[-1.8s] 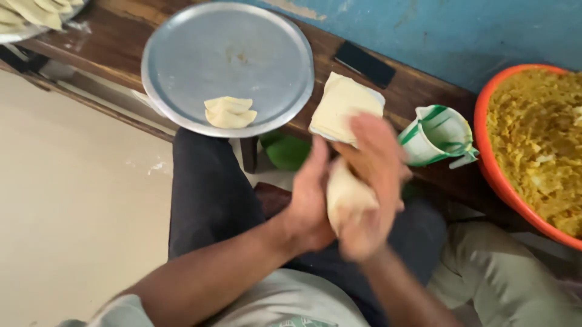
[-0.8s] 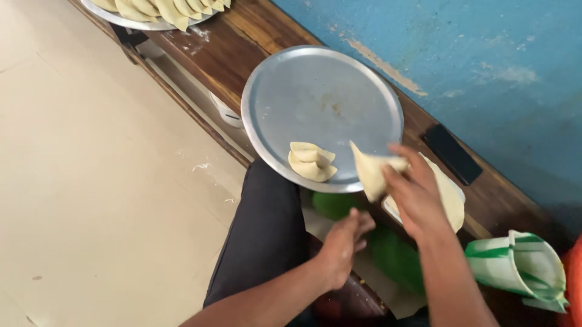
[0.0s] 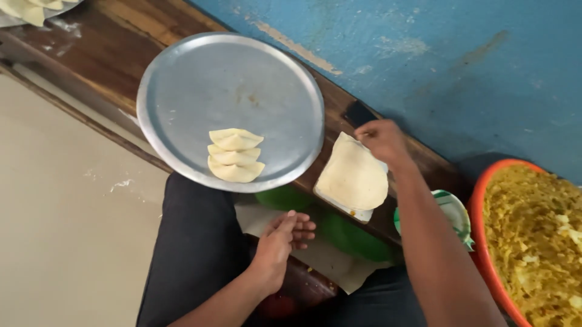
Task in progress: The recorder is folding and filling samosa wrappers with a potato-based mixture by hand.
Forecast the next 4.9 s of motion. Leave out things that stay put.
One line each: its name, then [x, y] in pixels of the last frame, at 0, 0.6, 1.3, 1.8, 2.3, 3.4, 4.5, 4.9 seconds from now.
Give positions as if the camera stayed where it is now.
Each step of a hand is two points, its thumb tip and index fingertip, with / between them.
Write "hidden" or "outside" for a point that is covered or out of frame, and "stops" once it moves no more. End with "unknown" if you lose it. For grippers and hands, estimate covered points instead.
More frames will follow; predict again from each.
pale samosa dough wrapper: [356, 174] [352, 171] [353, 174] [341, 204] [339, 255] [385, 289] [385, 292] [381, 269]
left hand: [293, 212]/[306, 219] [290, 210]/[301, 218] [291, 210]/[302, 220] [308, 183]/[354, 197] [301, 207]/[353, 220] [387, 255]/[403, 264] [387, 300]/[394, 274] [391, 299]/[395, 262]
right hand: [361, 132]/[359, 129] [345, 141]/[341, 139] [360, 146]/[358, 140] [335, 236]/[328, 217] [458, 213]/[453, 216] [426, 281]/[402, 272] [401, 268]/[389, 269] [505, 245]/[501, 237]

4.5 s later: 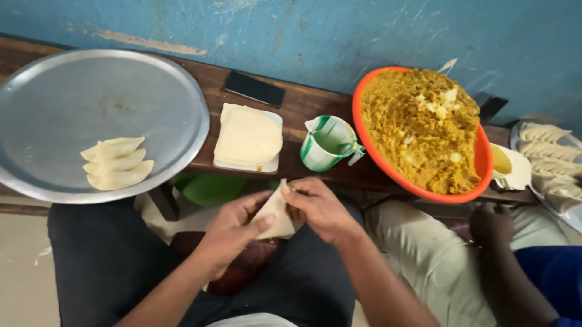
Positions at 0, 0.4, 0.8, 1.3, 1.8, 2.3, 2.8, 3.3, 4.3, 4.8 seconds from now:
pale samosa dough wrapper: [277, 214] [264, 197] [264, 202] [279, 196] [266, 186] [267, 186] [256, 195] [253, 190] [265, 203] [253, 211]
lump of yellow potato filling: hidden hidden hidden [412, 131] [259, 192] [275, 190] [260, 203] [252, 202] [262, 217] hidden
left hand: [273, 218]/[280, 197] [281, 217]/[270, 185] [279, 220]/[268, 189] [291, 216]/[287, 184] [283, 209]/[275, 168] [275, 196]/[266, 167] [276, 216]/[272, 189] [264, 215]/[261, 171] [281, 236]/[280, 171] [264, 241]/[280, 166]
right hand: [285, 190]/[279, 195] [358, 134]/[356, 129] [375, 134]/[375, 132] [425, 120]/[420, 117] [271, 203]/[263, 194] [266, 229]/[250, 209] [380, 139]/[395, 122] [321, 138]/[336, 146] [286, 197]/[281, 190] [264, 216]/[252, 198]

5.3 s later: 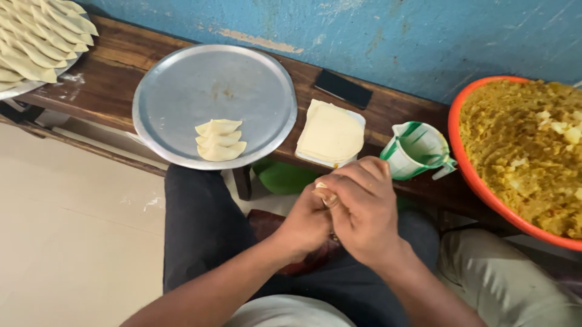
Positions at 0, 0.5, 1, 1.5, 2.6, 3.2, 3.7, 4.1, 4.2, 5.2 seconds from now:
pale samosa dough wrapper: [323, 193] [323, 194] [321, 180] [331, 224] [302, 187] [205, 111] stops
pale samosa dough wrapper: [332, 132] [332, 132] [332, 132] [332, 132] [332, 132] [332, 132] [332, 132] [313, 132] [315, 132] [308, 124]
left hand: [347, 205]/[354, 200] [333, 206]/[349, 174] [315, 183]/[344, 146] [303, 179]/[367, 195] [275, 161]/[270, 146] [282, 196]/[281, 191] [284, 193]/[287, 186] [284, 197]/[284, 185] [283, 196]/[284, 185] [284, 197]/[282, 190]
right hand: [321, 189]/[322, 183] [346, 186]/[347, 179] [340, 172]/[340, 163] [314, 226]/[362, 167] [304, 178]/[302, 159] [227, 87]/[221, 70] [312, 105]/[310, 99] [309, 106]/[309, 103] [311, 107]/[312, 104] [290, 142]/[285, 136]

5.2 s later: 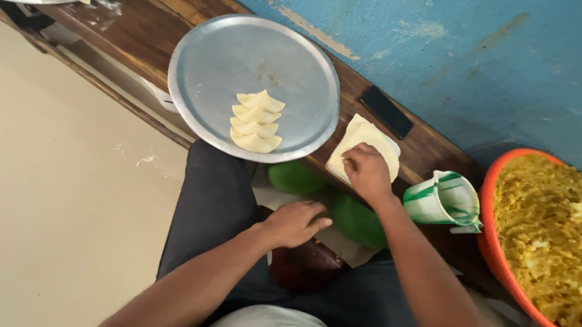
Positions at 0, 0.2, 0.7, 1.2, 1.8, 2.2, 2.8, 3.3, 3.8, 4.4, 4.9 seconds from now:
pale samosa dough wrapper: [371, 151] [368, 158] [404, 146] [342, 167] [356, 190] [392, 217] [389, 229] [421, 220] [374, 221] [374, 233] [375, 237]
left hand: [329, 222]/[323, 211] [329, 223]/[323, 211] [337, 227]/[331, 217] [312, 135]/[361, 141] [318, 147]/[372, 157] [339, 160]/[395, 194] [378, 179]/[420, 205] [414, 190]/[427, 174] [379, 218]/[390, 205] [385, 265]/[394, 230] [387, 265]/[395, 230]
right hand: [345, 164]/[343, 156] [371, 149]/[371, 144] [436, 134]/[439, 132] [340, 190]/[336, 175] [456, 201]/[448, 200] [326, 308]/[367, 227] [443, 235]/[415, 225] [407, 248]/[415, 220] [401, 219]/[395, 215] [528, 231]/[558, 233] [536, 265]/[546, 259]

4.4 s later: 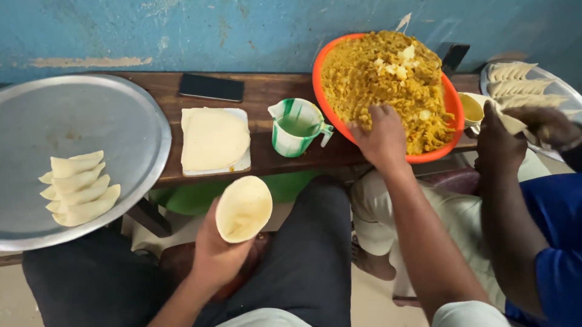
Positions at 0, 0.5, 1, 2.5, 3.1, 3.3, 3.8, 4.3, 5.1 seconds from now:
pale samosa dough wrapper: [244, 210] [249, 213] [253, 194] [219, 187] [232, 208] [217, 200] [229, 206] [229, 211] [204, 215]
lump of yellow potato filling: hidden [392, 133] [253, 186] [205, 211] [188, 237] [188, 218] [208, 216] hidden hidden
left hand: [258, 232]/[245, 199] [260, 231]/[248, 198] [253, 226]/[239, 182] [235, 220]/[224, 195] [233, 238]/[217, 172] [228, 225]/[221, 174] [238, 234]/[238, 199] [227, 230]/[233, 199] [126, 197]/[189, 178]
right hand: [353, 123]/[370, 110] [383, 140]/[388, 131] [271, 189]/[261, 175] [192, 279]/[191, 232] [241, 199]/[221, 196] [221, 219]/[200, 204] [209, 224]/[205, 205] [218, 222]/[220, 199] [204, 213]/[201, 196]

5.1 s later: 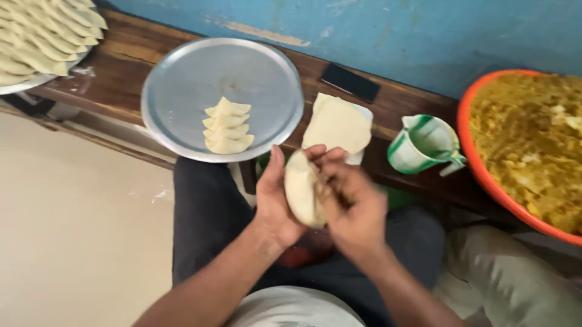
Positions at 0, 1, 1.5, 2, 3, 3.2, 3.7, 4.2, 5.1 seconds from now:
pale samosa dough wrapper: [305, 189] [314, 180] [327, 199] [226, 98] [212, 97] stops
pale samosa dough wrapper: [339, 125] [339, 125] [339, 125] [339, 125] [322, 128] [313, 127] [304, 185] [336, 182] [336, 193]
left hand: [278, 148]/[327, 150] [260, 144]/[304, 123] [295, 169]/[288, 152] [281, 182]/[279, 168] [286, 182]/[284, 170] [290, 168]/[294, 164] [264, 154]/[310, 150] [285, 147]/[343, 160] [319, 156]/[347, 167]
right hand: [328, 184]/[331, 168] [316, 193]/[339, 144] [330, 187]/[328, 177] [213, 90]/[210, 64] [317, 104]/[316, 101] [313, 111]/[313, 107] [384, 131]/[395, 143] [291, 247]/[304, 185] [374, 182]/[355, 183]

